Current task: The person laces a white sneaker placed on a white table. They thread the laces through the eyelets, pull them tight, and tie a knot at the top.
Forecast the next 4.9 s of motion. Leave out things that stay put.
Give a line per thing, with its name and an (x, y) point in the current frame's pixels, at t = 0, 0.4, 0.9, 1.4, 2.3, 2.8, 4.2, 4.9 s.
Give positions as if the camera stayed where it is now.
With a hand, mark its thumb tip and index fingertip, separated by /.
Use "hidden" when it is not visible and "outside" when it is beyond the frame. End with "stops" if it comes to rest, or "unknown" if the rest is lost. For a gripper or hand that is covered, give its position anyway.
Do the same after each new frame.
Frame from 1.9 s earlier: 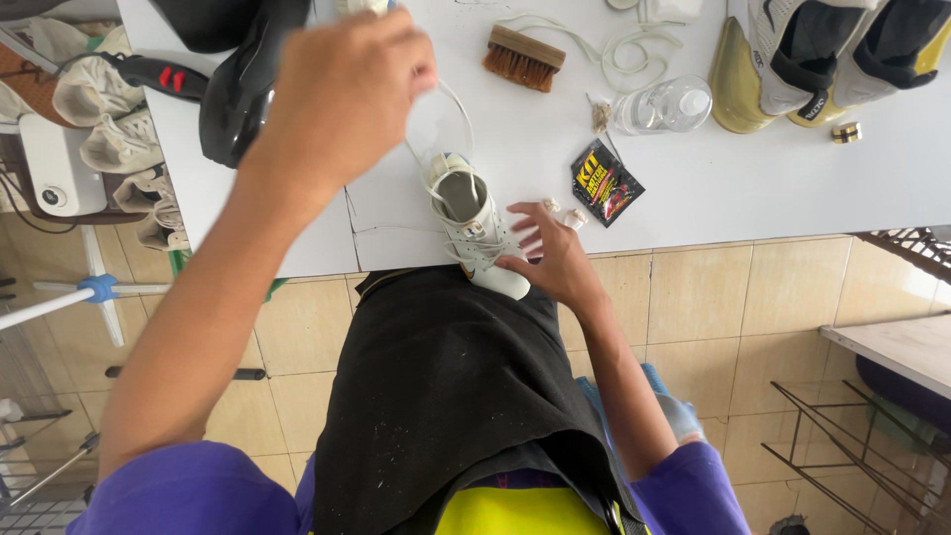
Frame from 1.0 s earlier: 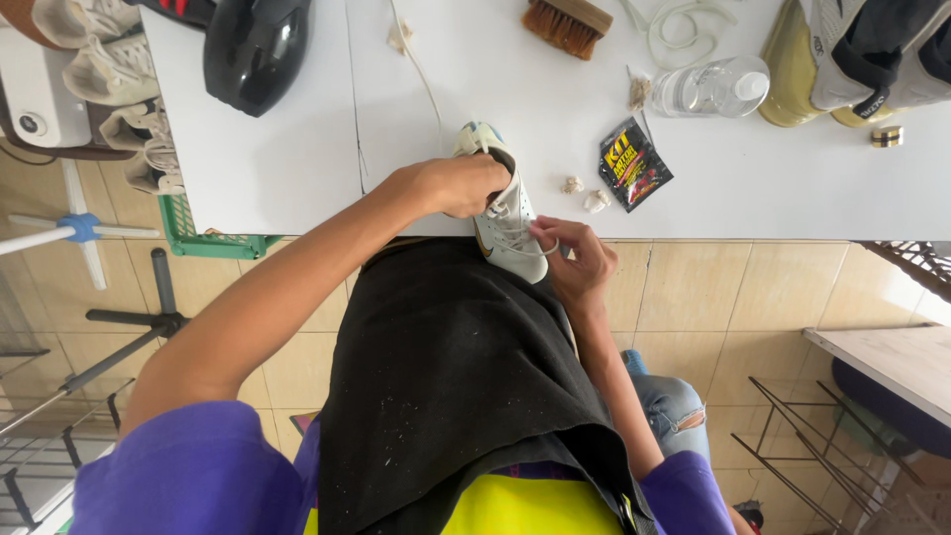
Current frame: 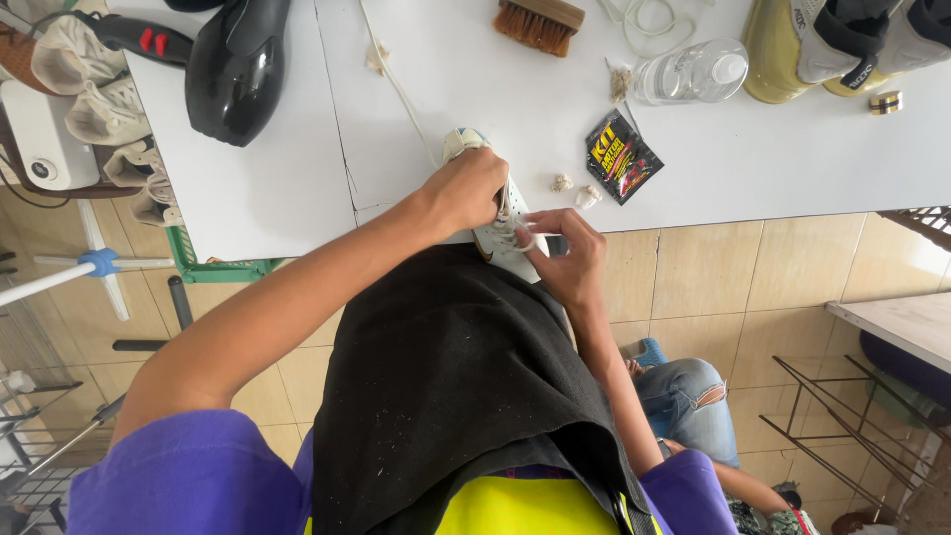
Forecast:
white sneaker with blue heel and gold swoosh: (502, 217) (497, 209) (479, 216) (467, 190) stops
white shoelace: (514, 226) (498, 204) (478, 203) (477, 193) (497, 184) (458, 181) (489, 176) (491, 150)
left hand: (490, 196)/(484, 205) (487, 157)/(483, 177) (555, 106)/(502, 107) (472, 219)/(465, 170) (434, 155)/(428, 187) (462, 26)/outside unknown
right hand: (514, 227)/(532, 232) (493, 245)/(516, 208) (477, 251)/(510, 197) (545, 202)/(541, 150) (593, 224)/(566, 217) (599, 19)/(620, 15) outside outside

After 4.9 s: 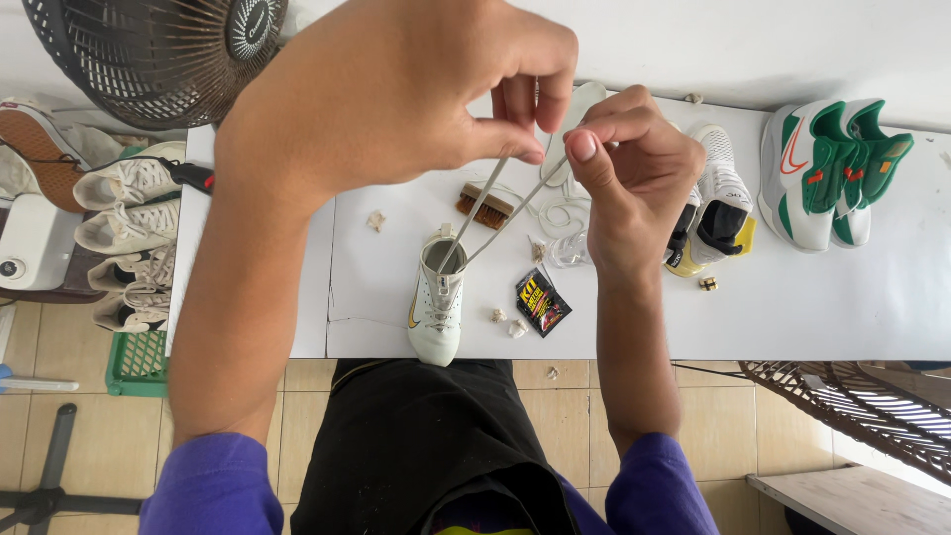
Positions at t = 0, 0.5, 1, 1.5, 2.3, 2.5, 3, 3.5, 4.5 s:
white sneaker with blue heel and gold swoosh: (437, 300) (437, 300) (437, 300) (437, 300) (444, 306) (444, 308) (446, 309) (445, 311) (462, 320)
white shoelace: (475, 233) (475, 226) (479, 231) (453, 254) (451, 305) (449, 311) (446, 318) (444, 323) (464, 326)
left hand: (544, 159)/(528, 134) (531, 162)/(515, 142) (369, 97)/(325, 147) (469, 238)/(478, 219) (436, 291)/(439, 300) (435, 297)/(441, 307) (438, 299)/(435, 308) (430, 299)/(427, 307) (452, 314)/(456, 321)
right hand: (574, 134)/(580, 145) (577, 135)/(570, 150) (558, 145)/(560, 159) (469, 226)/(471, 224) (457, 321)/(471, 305) (452, 326)/(470, 312) (451, 327)/(471, 315) (451, 330)/(469, 318) (469, 321)/(481, 312)

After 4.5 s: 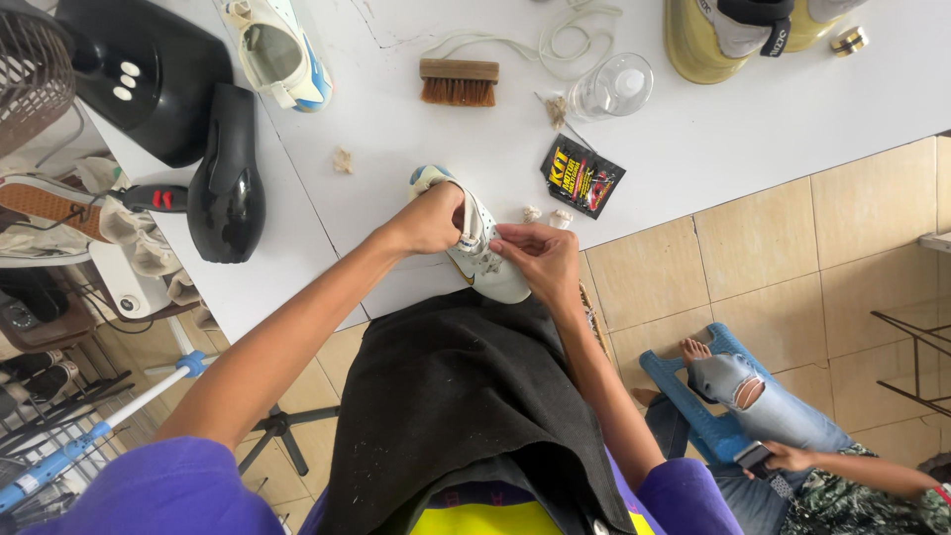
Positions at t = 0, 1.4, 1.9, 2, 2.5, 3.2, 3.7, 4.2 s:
white sneaker with blue heel and gold swoosh: (478, 242) (467, 256) (471, 255) (468, 254) (464, 258) (449, 263) stops
white shoelace: (484, 247) (471, 269) (477, 265) (475, 264) (471, 270) (456, 281) (458, 285) (463, 287)
left hand: (467, 238)/(476, 241) (443, 247)/(440, 255) (445, 252)/(452, 241) (441, 254)/(450, 242) (442, 258)/(447, 248) (444, 263)/(448, 266) (451, 260)/(448, 270) (440, 263)/(436, 272)
right hand: (485, 243)/(498, 223) (482, 270)/(492, 246) (489, 258)/(497, 237) (489, 257)/(497, 236) (484, 266)/(494, 247) (469, 284)/(479, 263) stops

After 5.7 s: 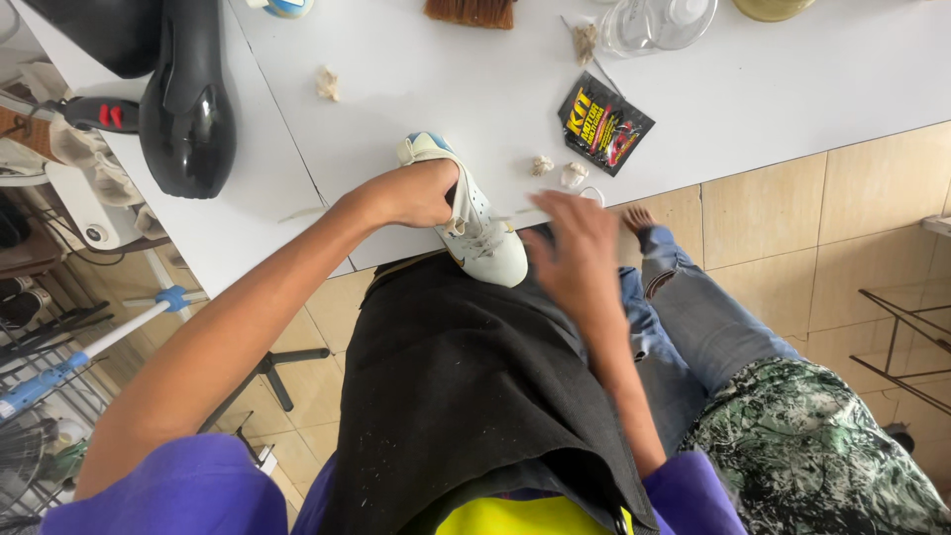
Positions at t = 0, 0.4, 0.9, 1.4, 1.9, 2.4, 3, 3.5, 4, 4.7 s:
white sneaker with blue heel and gold swoosh: (473, 217) (473, 216) (475, 217) (474, 217) (469, 217) (454, 176) (453, 170) (452, 150) stops
white shoelace: (505, 220) (496, 221) (505, 221) (502, 220) (496, 220) (478, 177) (479, 171) (463, 162) (448, 136) (425, 124)
left hand: (429, 209)/(441, 212) (431, 208)/(444, 211) (434, 208)/(455, 205) (442, 203)/(458, 196) (435, 206)/(460, 205) (446, 145)/(455, 155) (466, 128)/(443, 148) (433, 153)/(422, 116) (442, 124)/(450, 122) (431, 125)/(441, 110)
right hand: (522, 234)/(532, 202) (498, 220)/(509, 220) (508, 236)/(507, 200) (510, 219)/(512, 217) (513, 215)/(517, 215) (509, 174)/(509, 177) (512, 160)/(511, 160) (502, 148)/(507, 136) (447, 115)/(446, 109) (430, 130)/(429, 92)

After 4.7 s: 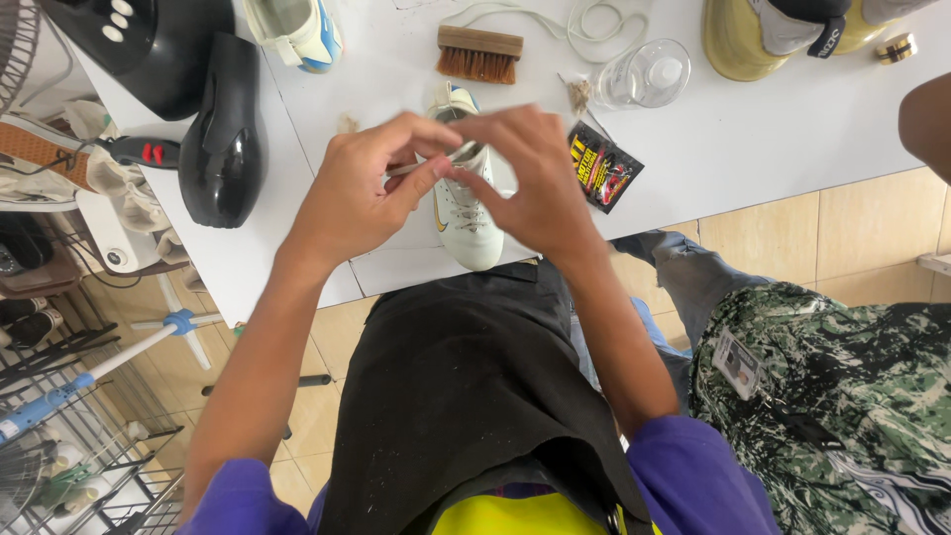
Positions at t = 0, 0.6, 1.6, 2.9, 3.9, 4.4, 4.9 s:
white sneaker with blue heel and gold swoosh: (465, 186) (465, 186) (465, 186) (459, 214) (464, 223) (459, 224) (431, 218)
white shoelace: (443, 162) (457, 160) (460, 167) (457, 235) (451, 249) (453, 249) (437, 237)
left hand: (448, 163)/(457, 150) (445, 154)/(437, 141) (451, 159)/(449, 149) (439, 242)/(431, 225) (445, 239)/(440, 228) (442, 235)/(441, 238) (421, 244)/(421, 251)
right hand: (446, 167)/(446, 134) (444, 171)/(438, 151) (464, 158)/(453, 155) (479, 200)/(481, 209) (493, 215)/(493, 224) (478, 219)/(486, 229) (419, 198)/(414, 176)

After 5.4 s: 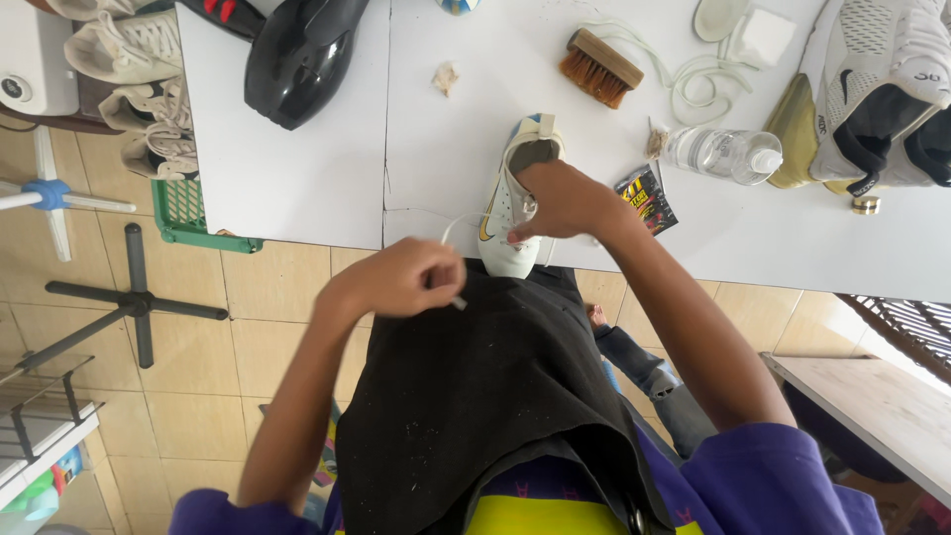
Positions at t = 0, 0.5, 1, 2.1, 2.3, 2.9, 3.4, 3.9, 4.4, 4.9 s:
white sneaker with blue heel and gold swoosh: (514, 202) (517, 204) (517, 203) (524, 203) (531, 202) (515, 187) (526, 188) (533, 188) (535, 182) (518, 207)
white shoelace: (458, 227) (487, 263) (508, 223) (519, 222) (517, 222) (514, 203) (530, 196) (531, 204) (531, 213) (477, 223)
left hand: (457, 297)/(451, 296) (472, 320)/(441, 323) (499, 224)/(492, 219) (501, 220)/(493, 226) (501, 221)/(492, 231) (494, 187)/(498, 163) (548, 188)/(551, 167) (509, 226)/(503, 195) (523, 215)/(516, 199) (493, 206)/(479, 222)
right hand: (512, 240)/(525, 205) (511, 236)/(532, 219) (512, 228)/(525, 210) (525, 200)/(521, 202) (557, 199)/(552, 199) (513, 214)/(516, 213) (530, 222)/(538, 213) (544, 206)/(552, 196) (527, 211)/(538, 218) (503, 230)/(530, 177)

